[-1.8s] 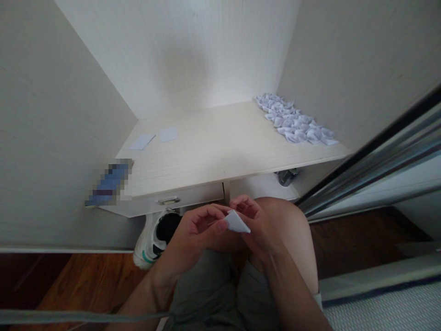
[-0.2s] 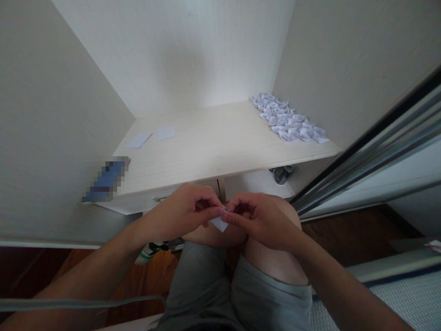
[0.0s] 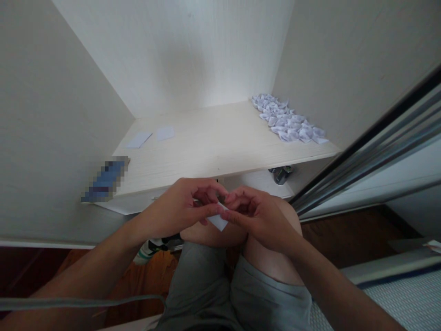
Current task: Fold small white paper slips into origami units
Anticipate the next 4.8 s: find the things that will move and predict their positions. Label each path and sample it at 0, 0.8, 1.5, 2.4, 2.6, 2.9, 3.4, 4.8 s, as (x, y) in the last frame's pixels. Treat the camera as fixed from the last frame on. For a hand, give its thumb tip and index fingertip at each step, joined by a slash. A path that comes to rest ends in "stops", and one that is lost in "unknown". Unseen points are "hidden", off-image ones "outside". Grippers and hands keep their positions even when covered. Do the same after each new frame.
small folded white paper slip: (219, 219) (219, 212) (221, 217) (225, 231) (226, 231) (229, 234) (228, 228) (237, 222)
left hand: (227, 208)/(229, 203) (223, 203)/(223, 199) (222, 208)/(221, 197) (227, 223)/(229, 204) (227, 230)/(230, 210) (229, 239)/(233, 214) (230, 233)/(234, 215) (234, 228)/(229, 230)
right hand: (219, 212)/(225, 206) (215, 206)/(221, 206) (225, 203)/(224, 210) (227, 224)/(235, 236) (229, 227)/(233, 241) (231, 233)/(233, 245) (230, 228)/(234, 242) (236, 229)/(239, 223)

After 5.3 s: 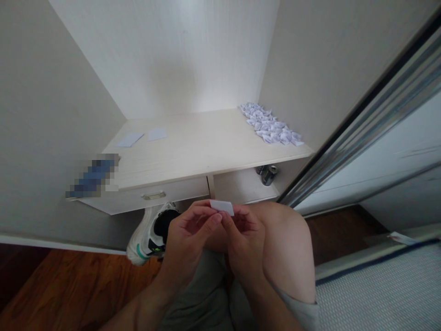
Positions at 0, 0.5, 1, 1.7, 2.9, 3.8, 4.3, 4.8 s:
left hand: (219, 215)/(215, 215) (218, 214)/(214, 211) (220, 217)/(220, 215) (222, 213)/(230, 215) (221, 212)/(230, 214) (218, 214)/(222, 218) (215, 214)/(211, 207) (211, 214)/(212, 206)
right hand: (220, 211)/(224, 210) (222, 209)/(227, 209) (220, 216)/(221, 211) (225, 217)/(218, 202) (225, 215)/(221, 201) (231, 210)/(230, 209) (229, 211)/(227, 215) (222, 210)/(219, 215)

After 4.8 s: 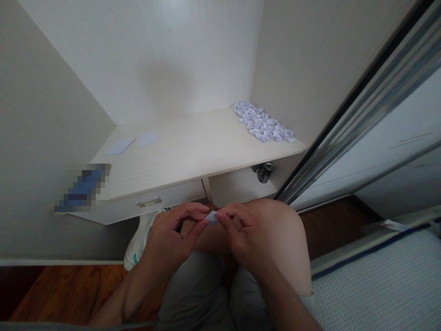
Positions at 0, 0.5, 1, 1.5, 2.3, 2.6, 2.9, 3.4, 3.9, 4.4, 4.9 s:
small folded white paper slip: (212, 217) (198, 209) (212, 234) (210, 206) (194, 150) (194, 150) (194, 149) (194, 150) (193, 149) (193, 143) (192, 141)
left hand: (206, 219)/(206, 210) (196, 208)/(196, 194) (207, 242)/(199, 209) (207, 207)/(200, 198) (193, 149)/(194, 148) (193, 150)/(196, 145) (193, 150)/(194, 144) (192, 152)/(194, 144) (192, 149)/(193, 146) (187, 142)/(190, 141) (190, 142)/(192, 140)
right hand: (217, 213)/(214, 219) (204, 207)/(204, 215) (217, 238)/(220, 249) (212, 221)/(208, 211) (197, 152)/(195, 148) (198, 151)/(189, 145) (198, 150)/(187, 140) (198, 149)/(186, 138) (197, 149)/(184, 139) (197, 147)/(190, 137) (196, 141)/(193, 140)

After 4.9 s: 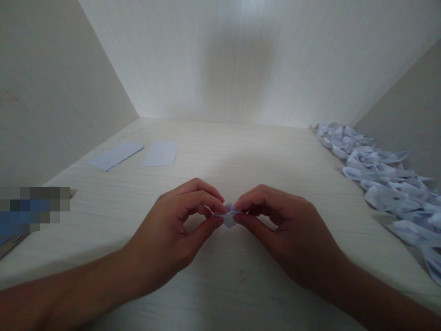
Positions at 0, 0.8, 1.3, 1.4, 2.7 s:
small folded white paper slip: (229, 215) (233, 218) (230, 225) (229, 226) (229, 235)
left hand: (222, 215)/(230, 217) (221, 215)/(232, 224) (236, 227)/(234, 229) (236, 228)/(234, 230) (224, 227)/(227, 234)
right hand: (237, 214)/(233, 214) (240, 219)/(233, 227) (230, 226)/(236, 228) (231, 227)/(236, 231) (233, 225)/(224, 232)

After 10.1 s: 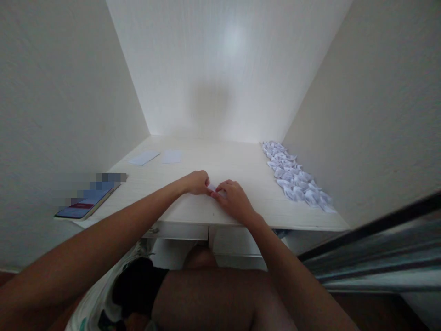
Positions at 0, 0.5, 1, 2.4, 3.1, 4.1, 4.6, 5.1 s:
small folded white paper slip: (212, 188) (207, 223) (199, 300) (180, 330) (177, 320) (184, 312) (179, 325) (161, 290)
left hand: (214, 195)/(204, 190) (214, 234)/(212, 223) (199, 318)/(197, 293) (189, 327)/(191, 323) (179, 309)/(188, 290) (187, 306)/(186, 298) (181, 320)/(185, 330) (162, 287)/(162, 298)
right hand: (214, 193)/(215, 193) (217, 228)/(214, 225) (211, 316)/(209, 321) (194, 329)/outside (189, 324)/outside (199, 314)/(190, 326) (186, 320)/outside (166, 284)/(158, 297)

